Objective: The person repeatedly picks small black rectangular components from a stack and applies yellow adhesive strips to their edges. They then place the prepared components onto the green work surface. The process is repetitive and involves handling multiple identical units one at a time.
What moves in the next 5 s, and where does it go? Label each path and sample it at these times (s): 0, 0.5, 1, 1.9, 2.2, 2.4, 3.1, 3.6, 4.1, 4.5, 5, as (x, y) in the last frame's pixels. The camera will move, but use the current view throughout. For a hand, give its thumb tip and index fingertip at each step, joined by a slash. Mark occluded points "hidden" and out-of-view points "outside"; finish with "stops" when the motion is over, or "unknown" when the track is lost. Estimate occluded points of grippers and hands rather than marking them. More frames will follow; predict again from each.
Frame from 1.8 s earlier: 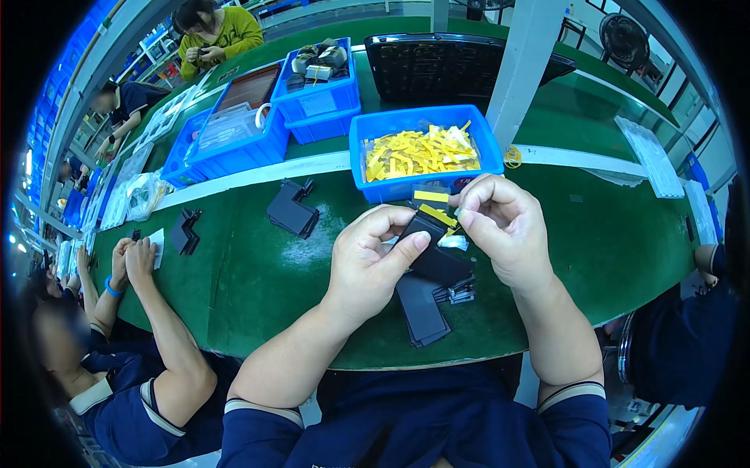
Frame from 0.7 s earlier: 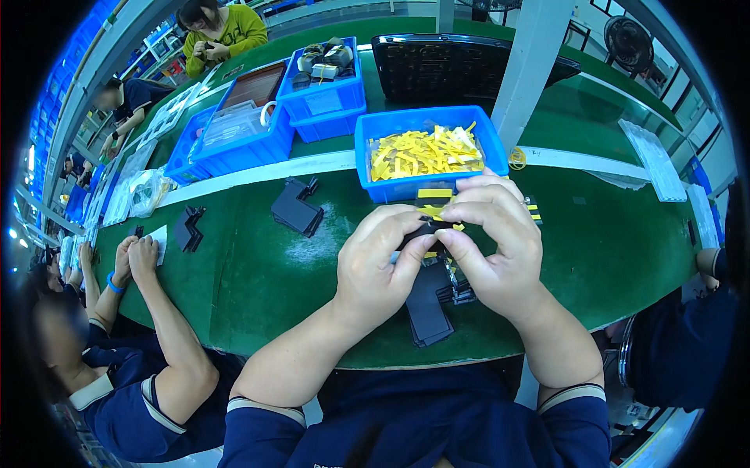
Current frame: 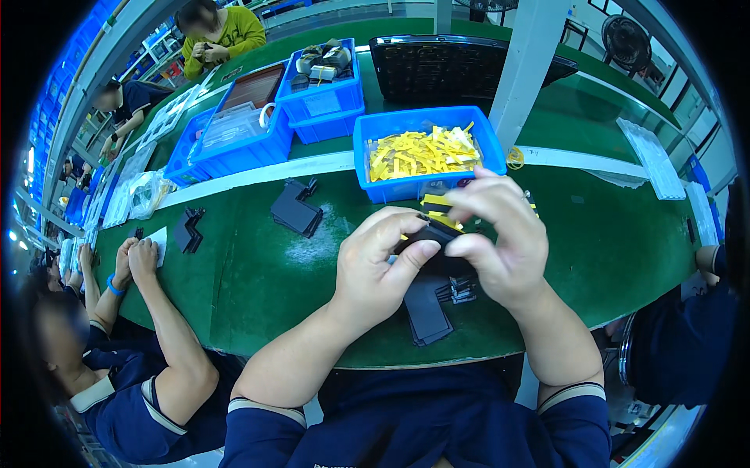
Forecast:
black L-shaped plastic component: (436, 242) (422, 260) (422, 276) (292, 207) stops
black L-shaped plastic component: (425, 305) (425, 305) (425, 305) (425, 305) (425, 305) (425, 305) (427, 266) (433, 264) (437, 267) (436, 259) (422, 272)
short sheet of yellow adhesive strips: (438, 204) hidden hidden (440, 214) (466, 190) (465, 191) (443, 210) (444, 215) (453, 216) (455, 215) (451, 229)
left hand: (431, 247)/(423, 227) (411, 233)/(424, 223) (419, 237)/(430, 214) (411, 232)/(408, 195) (400, 231)/(400, 216) (377, 240)/(375, 220) (422, 237)/(422, 232) (428, 239)/(431, 232) (428, 244)/(426, 229) (427, 247)/(426, 227) (424, 247)/(436, 237)
right hand: (448, 242)/(457, 200) (458, 224)/(449, 201) (446, 243)/(442, 235) (441, 217)/(438, 211) (460, 196)/(457, 191) (461, 194)/(459, 189) (447, 220)/(449, 205) (449, 223)/(448, 211) (443, 225)/(449, 211) (453, 233)/(446, 211) (466, 223)/(471, 211)

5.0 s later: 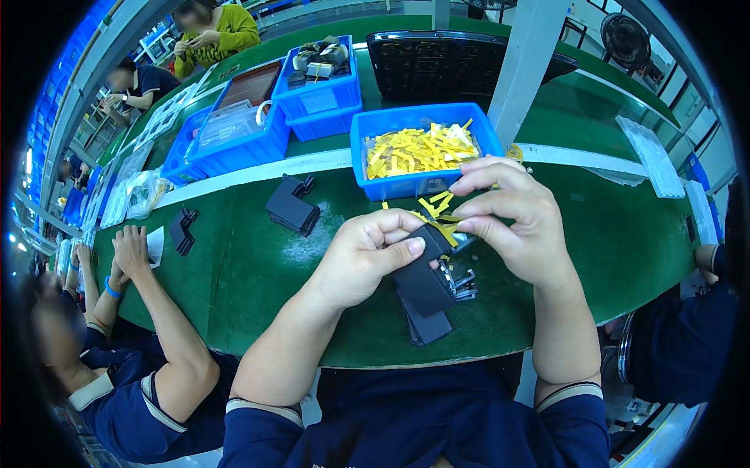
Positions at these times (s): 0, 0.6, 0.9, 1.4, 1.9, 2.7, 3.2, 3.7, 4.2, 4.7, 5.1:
black L-shaped plastic component: (420, 271) (430, 238) (428, 236) (428, 238) (433, 251) (433, 252) (423, 234) (432, 244) (435, 259) (430, 266) (420, 278)
left hand: (422, 246)/(434, 236) (414, 227)/(410, 210) (416, 229)/(408, 207) (415, 230)/(409, 213) (424, 236)/(422, 219) (423, 234)/(422, 217) (426, 237)/(419, 220) (436, 252)/(430, 233) (416, 242)/(417, 218) (420, 243)/(427, 229) (422, 248)/(430, 230)
right hand: (465, 221)/(469, 209) (473, 199)/(476, 178) (462, 199)/(460, 188) (461, 203)/(461, 197) (455, 217)/(463, 213) (456, 218)/(452, 194) (442, 232)/(449, 218) (443, 247)/(452, 229) (479, 191)/(445, 176) (457, 222)/(434, 206) (453, 242)/(447, 236)

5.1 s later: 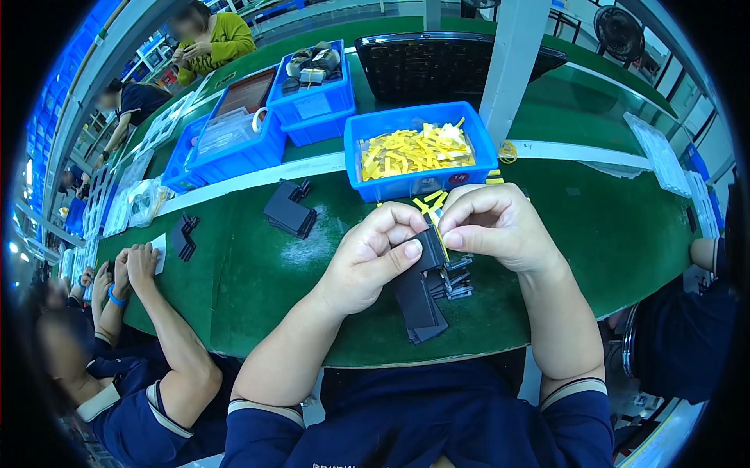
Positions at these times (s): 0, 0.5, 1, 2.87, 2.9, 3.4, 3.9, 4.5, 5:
black L-shaped plastic component: (414, 276) (413, 275) (319, 202) (287, 209) stops
yellow adhesive strip on clear backing: hidden hidden hidden (426, 218) (426, 218) (425, 213) (423, 206) (424, 201) (437, 193)
left hand: (415, 247)/(423, 229) (419, 241)/(421, 221) (310, 171)/(309, 159) (391, 234)/(393, 222) (392, 234)/(394, 222) (397, 235)/(397, 221) (396, 231)/(396, 216) (401, 218)/(401, 207) (380, 230)/(369, 211)
right hand: (445, 240)/(440, 234) (444, 242)/(439, 237) (443, 214)/(433, 201) (432, 223)/(433, 213) (432, 224)/(434, 214) (431, 221)/(432, 209) (430, 215)/(435, 211) (430, 206)/(432, 201) (440, 194)/(440, 190)

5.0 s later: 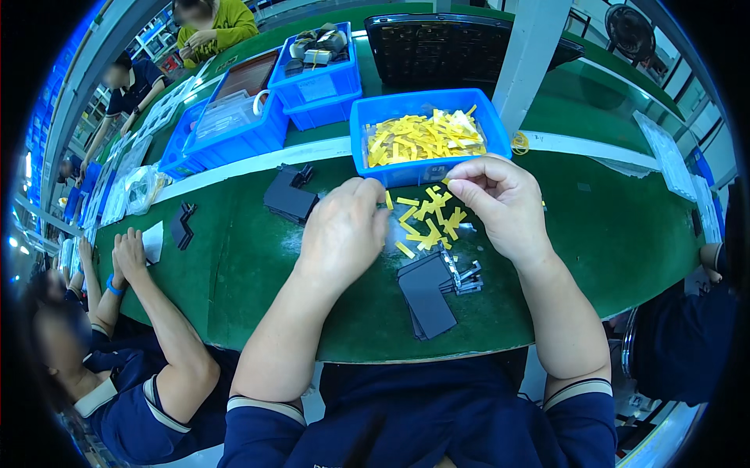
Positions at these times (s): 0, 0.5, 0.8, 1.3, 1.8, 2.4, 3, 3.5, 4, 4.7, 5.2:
black L-shaped plastic component: (425, 292) (426, 258) (433, 251) (436, 251) (437, 251) (436, 251) (431, 243) (419, 248) (413, 225) (425, 225) (432, 234)
yellow adhesive strip on clear backing: (448, 183) (446, 189) (445, 195) (436, 198) (436, 198) (435, 197) (442, 199) (434, 202) (416, 182) hidden hidden
left hand: (386, 220)/(375, 199) (437, 250)/(422, 199) (427, 225)/(429, 210) (430, 228)/(436, 215) (428, 227)/(433, 212) (429, 227)/(433, 209) (423, 227)/(423, 206) (415, 224)/(423, 208) (402, 204)/(406, 190) (433, 231)/(425, 199) (440, 238)/(443, 206)
right hand: (451, 184)/(451, 180) (453, 198)/(453, 186) (456, 201)/(456, 190) (453, 207)/(451, 196) (452, 207)/(450, 197) (452, 205)/(452, 196) (452, 218)/(446, 192) (483, 186)/(488, 180) (468, 203)/(471, 191) (448, 222)/(458, 209) (444, 231)/(456, 214)

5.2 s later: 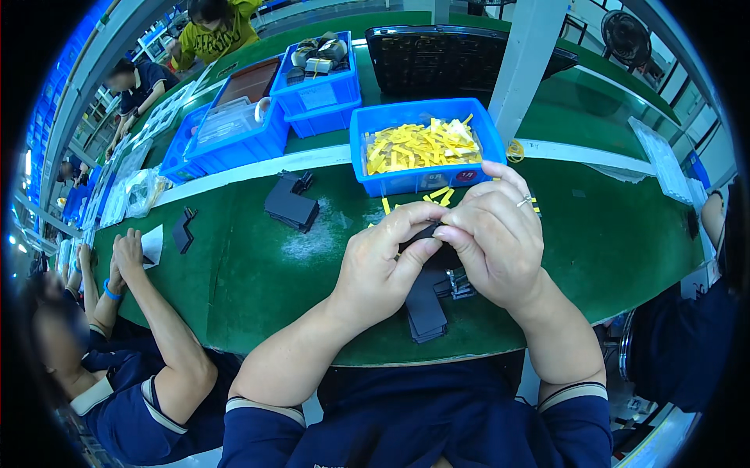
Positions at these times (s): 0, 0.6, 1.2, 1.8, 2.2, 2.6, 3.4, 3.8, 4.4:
black L-shaped plastic component: (429, 239) (431, 235) (430, 235) (436, 248) (436, 253) (427, 265) (297, 195) (296, 186) (285, 197)
left hand: (436, 243)/(439, 212) (418, 227)/(420, 203) (419, 224)/(421, 203) (422, 230)/(421, 206) (419, 230)/(423, 214) (425, 236)/(429, 208) (282, 165)/(276, 161) (317, 197)/(269, 157) (357, 189)/(339, 154)
right hand: (440, 236)/(452, 219) (464, 194)/(462, 177) (463, 194)/(461, 189) (464, 208)/(459, 201) (459, 214)/(449, 204) (457, 220)/(445, 219) (438, 230)/(442, 226) (515, 160)/(519, 162) (511, 161)/(518, 159)

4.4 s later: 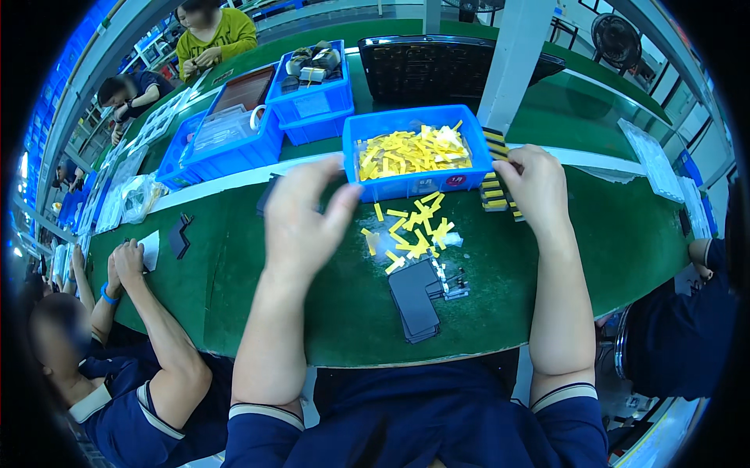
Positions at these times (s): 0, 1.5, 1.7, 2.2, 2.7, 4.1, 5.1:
black L-shaped plastic component: (414, 297) (414, 297) (414, 297) (421, 257) (422, 258) (410, 262) (416, 230)
long sheet of yellow adhesive strips: (495, 170) (471, 181) (470, 180) (445, 207) (443, 209) (458, 192) (404, 164)
left hand: (352, 194)/(336, 160) (369, 232)/(362, 221) (419, 271)/(397, 231) (416, 237)/(417, 227) (421, 238)/(424, 224) (414, 237)/(421, 233) unknown
right hand: (501, 166)/(508, 163) (446, 193)/(445, 181) (448, 193)/(447, 180) (438, 216)/(441, 199) (440, 218)/(439, 201) (454, 222)/(460, 209) (454, 199)/(452, 185)

